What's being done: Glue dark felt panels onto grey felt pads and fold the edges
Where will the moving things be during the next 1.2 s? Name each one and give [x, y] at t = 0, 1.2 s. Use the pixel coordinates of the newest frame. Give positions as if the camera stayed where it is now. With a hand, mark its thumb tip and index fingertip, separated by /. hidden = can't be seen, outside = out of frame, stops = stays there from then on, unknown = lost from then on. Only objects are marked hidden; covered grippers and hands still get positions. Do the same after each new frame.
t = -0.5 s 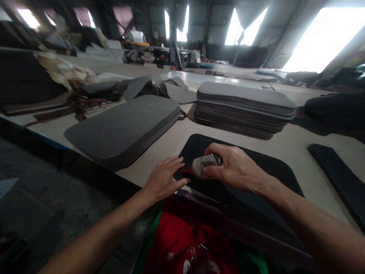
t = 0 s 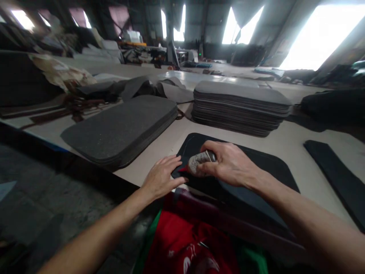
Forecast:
glue bottle with red nozzle: [200, 162] [258, 181]
right hand: [201, 165]/[203, 158] [262, 183]/[259, 176]

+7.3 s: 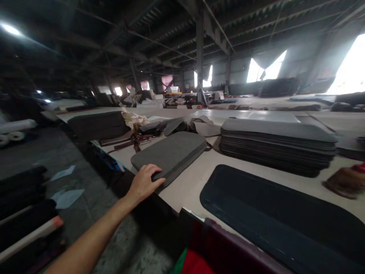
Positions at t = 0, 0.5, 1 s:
grey felt pad: [171, 150] [171, 149] [168, 142]
left hand: [164, 177]/[162, 172] [158, 170]/[156, 174] [137, 150]/[138, 151]

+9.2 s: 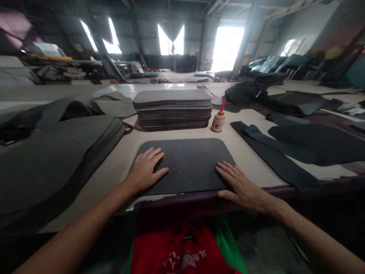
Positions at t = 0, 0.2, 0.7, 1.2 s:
dark felt panel: hidden hidden [187, 161] [167, 36]
grey felt pad: [184, 164] [182, 172] [179, 153] outside
left hand: [166, 169]/[162, 155] [152, 215]/[156, 178] [114, 168]/[132, 166] [98, 13]/[99, 22]
right hand: [218, 190]/[215, 167] [230, 199]/[218, 177] unknown

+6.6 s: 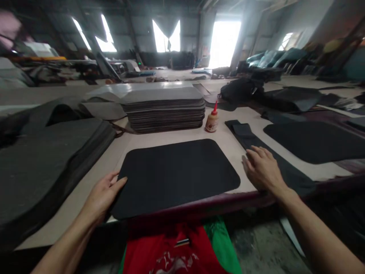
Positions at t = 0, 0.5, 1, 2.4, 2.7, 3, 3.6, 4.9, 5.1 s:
glue bottle with red nozzle: [212, 121] [212, 121] [212, 121] [213, 116] [194, 131] [158, 157] [140, 171] [154, 129] [171, 126]
dark felt panel: [174, 177] [183, 173] [181, 171] [179, 165] stops
left hand: [128, 176]/[126, 169] [118, 171]/[124, 170] [129, 177]/[127, 167] [178, 195]/[179, 178] [184, 195]/[181, 178] stops
right hand: [245, 158]/[244, 153] [229, 176]/[224, 172] unknown

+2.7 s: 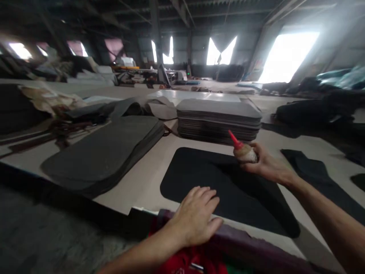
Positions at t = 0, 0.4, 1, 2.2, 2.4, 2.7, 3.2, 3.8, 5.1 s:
glue bottle with red nozzle: [244, 152] [205, 170] [188, 178] [202, 140] [220, 141] [254, 147] [285, 172] [362, 235] [195, 180]
dark felt panel: [225, 189] [226, 190] [225, 190] [220, 187] [223, 187] [218, 183] [217, 182] [217, 183] [221, 187]
left hand: [223, 222]/[221, 201] [224, 222]/[220, 202] [223, 222]/[220, 204] [223, 222]/[221, 202] [222, 222]/[221, 202] [218, 218]/[220, 201] [217, 216]/[219, 200] [219, 215]/[219, 200] [156, 179]/[163, 172]
right hand: [242, 164]/[245, 148] [209, 178]/[209, 162] [189, 181]/[189, 171] [203, 143]/[203, 137] [221, 143]/[221, 137] [256, 150]/[257, 145] unknown

